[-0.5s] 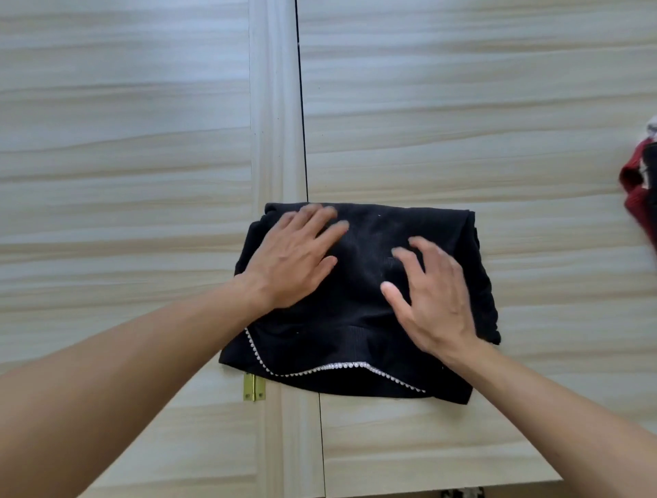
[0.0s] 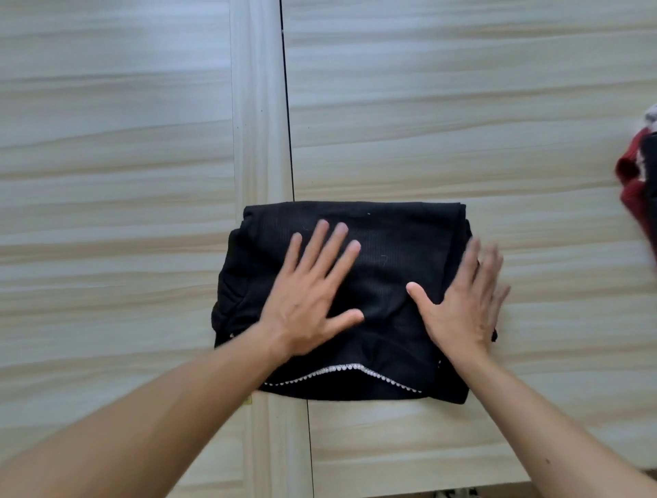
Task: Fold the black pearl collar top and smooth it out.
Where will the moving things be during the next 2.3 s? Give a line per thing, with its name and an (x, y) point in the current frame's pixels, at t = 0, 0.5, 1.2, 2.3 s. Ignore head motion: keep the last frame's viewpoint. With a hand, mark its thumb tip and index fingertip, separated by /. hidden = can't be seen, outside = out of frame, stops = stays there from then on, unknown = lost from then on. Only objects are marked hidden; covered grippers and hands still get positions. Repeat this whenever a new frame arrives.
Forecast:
black pearl collar top: (356, 300) (343, 298) (280, 303) outside
left hand: (360, 319)/(346, 247) (369, 372)/(372, 319) (317, 251)/(325, 217) outside
right hand: (413, 283)/(480, 250) (406, 269)/(441, 233) (281, 345)/(304, 295) outside

